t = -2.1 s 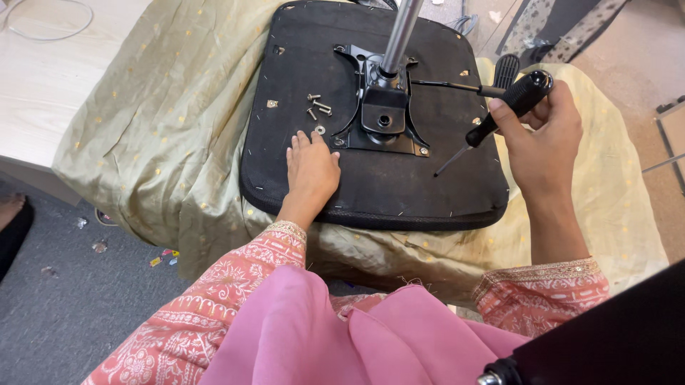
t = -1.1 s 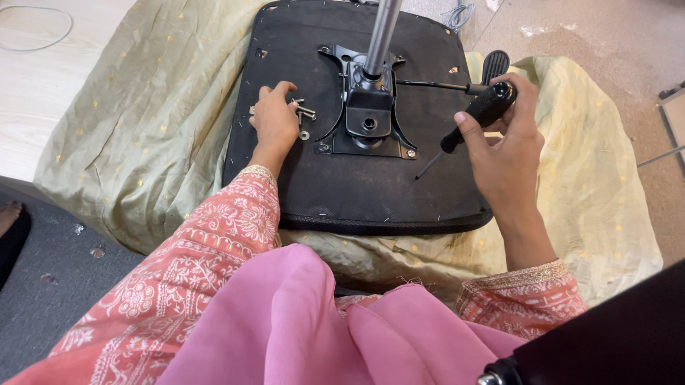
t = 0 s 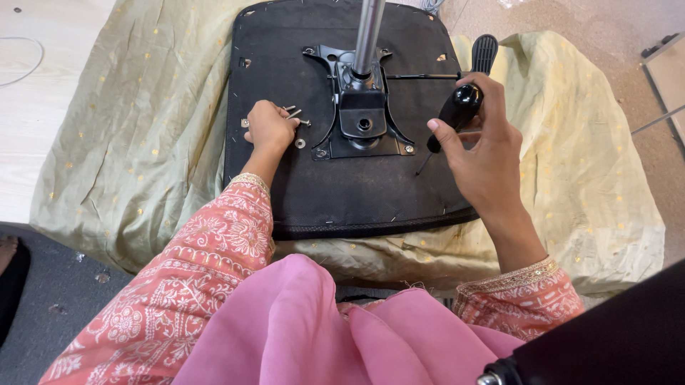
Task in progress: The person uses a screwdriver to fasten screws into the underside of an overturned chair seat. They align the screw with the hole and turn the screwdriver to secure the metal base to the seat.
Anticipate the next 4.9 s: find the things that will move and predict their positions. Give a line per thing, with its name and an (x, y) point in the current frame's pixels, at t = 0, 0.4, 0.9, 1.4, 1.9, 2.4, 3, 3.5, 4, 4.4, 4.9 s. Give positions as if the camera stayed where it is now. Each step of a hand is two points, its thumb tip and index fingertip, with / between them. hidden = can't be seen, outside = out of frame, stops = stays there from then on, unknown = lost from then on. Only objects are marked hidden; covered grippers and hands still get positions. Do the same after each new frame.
black-handled screwdriver: (449, 122) (461, 123) (469, 106) (516, 93) (543, 82) (567, 88) outside outside outside outside outside
silver screw: (293, 114) (287, 106) (287, 105) (430, 81) (492, 66) (518, 52) (521, 20) (507, 18) (495, 26) (494, 32) (494, 38)
left hand: (296, 121)/(288, 120) (286, 109)/(284, 119) (274, 113)/(274, 117) (393, 90)/(388, 91) (446, 83)/(443, 79) (475, 66)/(472, 63) (483, 38)/(484, 35) (480, 34)/(483, 29) (478, 36)/(482, 36) (477, 42)/(481, 42) (477, 46)/(481, 48)
right hand: (433, 121)/(465, 85) (445, 119)/(482, 83) (452, 103)/(486, 61) (503, 92)/(534, 51) (534, 82)/(560, 45) (564, 86)/(581, 50) outside outside outside outside outside

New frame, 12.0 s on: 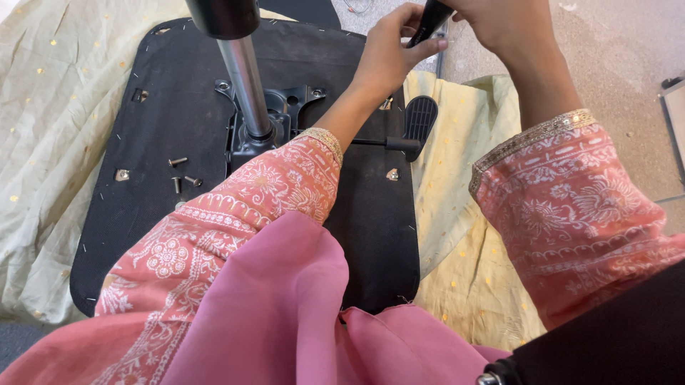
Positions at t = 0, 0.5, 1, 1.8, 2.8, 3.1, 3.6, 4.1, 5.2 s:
left hand: (443, 41)/(431, 23) (429, 28)/(420, 11) (430, 38)/(428, 12) (441, 18)/(409, 25) (426, 4)/(431, 13) (442, 21)/(432, 8) (435, 18)/(426, 11) (423, 13)/(415, 9) (443, 33)/(436, 15)

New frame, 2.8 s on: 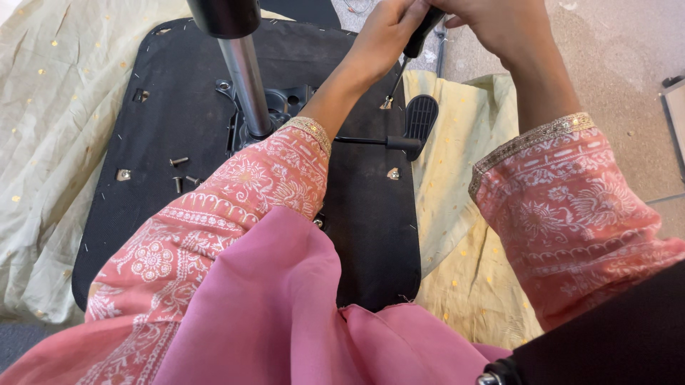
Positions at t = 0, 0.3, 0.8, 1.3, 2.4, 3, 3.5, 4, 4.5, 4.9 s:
left hand: (427, 4)/(432, 13) (442, 21)/(433, 8) (436, 18)/(427, 11) (424, 13)/(416, 9) (443, 33)/(437, 15) (441, 21)/(439, 4) (429, 16)/(429, 6) (436, 30)/(427, 6) (435, 35)/(430, 15) (426, 17)/(419, 4)

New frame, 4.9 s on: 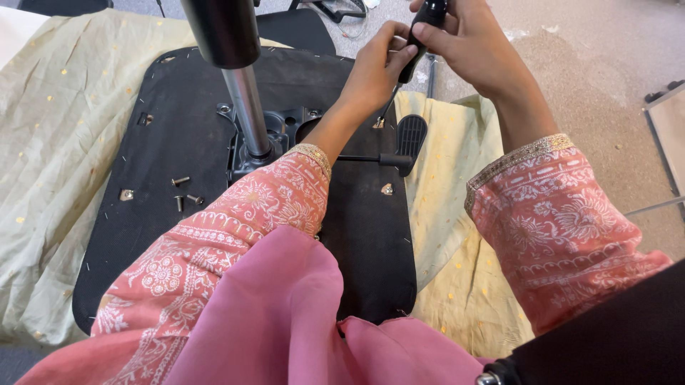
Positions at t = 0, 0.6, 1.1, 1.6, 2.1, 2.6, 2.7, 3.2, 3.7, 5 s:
black-handled screwdriver: (413, 56) (407, 70) (406, 58) (403, 63) stops
left hand: (416, 47)/(409, 36) (418, 61)/(409, 41) (418, 52)/(412, 28) (420, 49)/(412, 23) (426, 56)/(414, 20) (409, 42)/(407, 20) (412, 42)/(405, 14) (421, 52)/(412, 26) (413, 46)/(413, 29) (409, 46)/(407, 29)
right hand: (420, 29)/(420, 7) (395, 45)/(430, 28) (421, 44)/(416, 13) (406, 35)/(418, 5) (413, 32)/(422, 13) (420, 30)/outside (421, 30)/outside (405, 40)/(426, 21) (415, 40)/(424, 14) (421, 38)/(415, 3)

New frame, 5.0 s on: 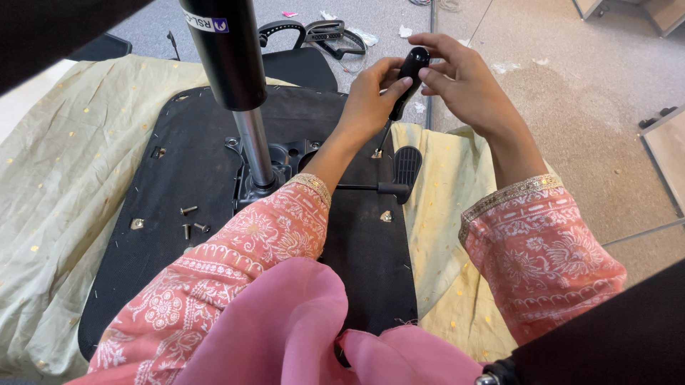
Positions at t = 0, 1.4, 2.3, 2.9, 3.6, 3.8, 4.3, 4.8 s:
left hand: (409, 81)/(408, 64) (414, 83)/(407, 67) (405, 79)/(408, 71) (413, 87)/(403, 65) (411, 82)/(405, 68) (407, 80)/(407, 63) (412, 84)/(405, 67) (416, 99)/(411, 65)
right hand: (420, 75)/(414, 43) (412, 73)/(417, 47) (414, 74)/(419, 53) (418, 76)/(411, 51) (413, 74)/(407, 49) (414, 74)/(415, 51) (408, 78)/(414, 53) (402, 77)/(429, 66)

